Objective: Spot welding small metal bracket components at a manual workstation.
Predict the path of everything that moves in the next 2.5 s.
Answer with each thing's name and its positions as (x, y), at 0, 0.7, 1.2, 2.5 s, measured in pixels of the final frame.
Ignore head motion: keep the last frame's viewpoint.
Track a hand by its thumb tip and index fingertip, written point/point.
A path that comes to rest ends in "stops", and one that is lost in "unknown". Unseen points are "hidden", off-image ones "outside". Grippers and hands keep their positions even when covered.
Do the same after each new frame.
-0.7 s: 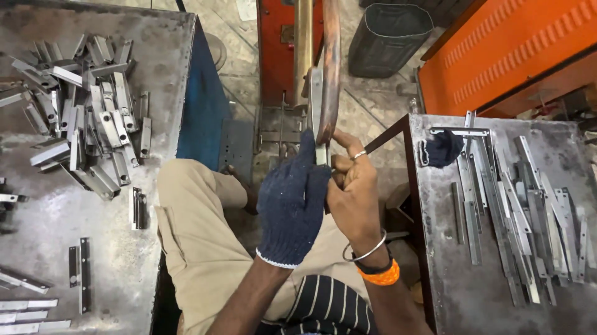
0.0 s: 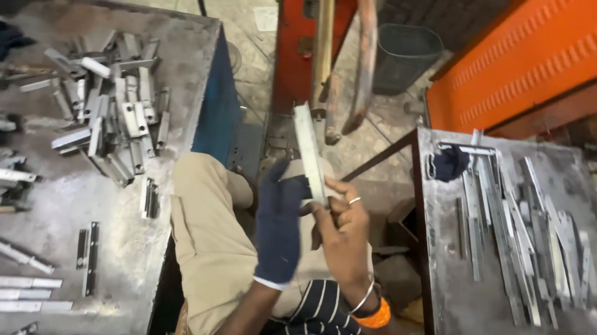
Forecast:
long metal channel bracket: (309, 154) (34, 282) (57, 277) (57, 277)
short metal bracket piece: (151, 198) (151, 198) (148, 183) (310, 191)
left hand: (299, 187)/(289, 166) (71, 268)/(44, 267) (152, 188)/(139, 193) (309, 198)/(310, 176)
right hand: (315, 206)/(320, 182) (205, 252)/(201, 237) (228, 245)/(227, 232) (336, 201)/(326, 211)

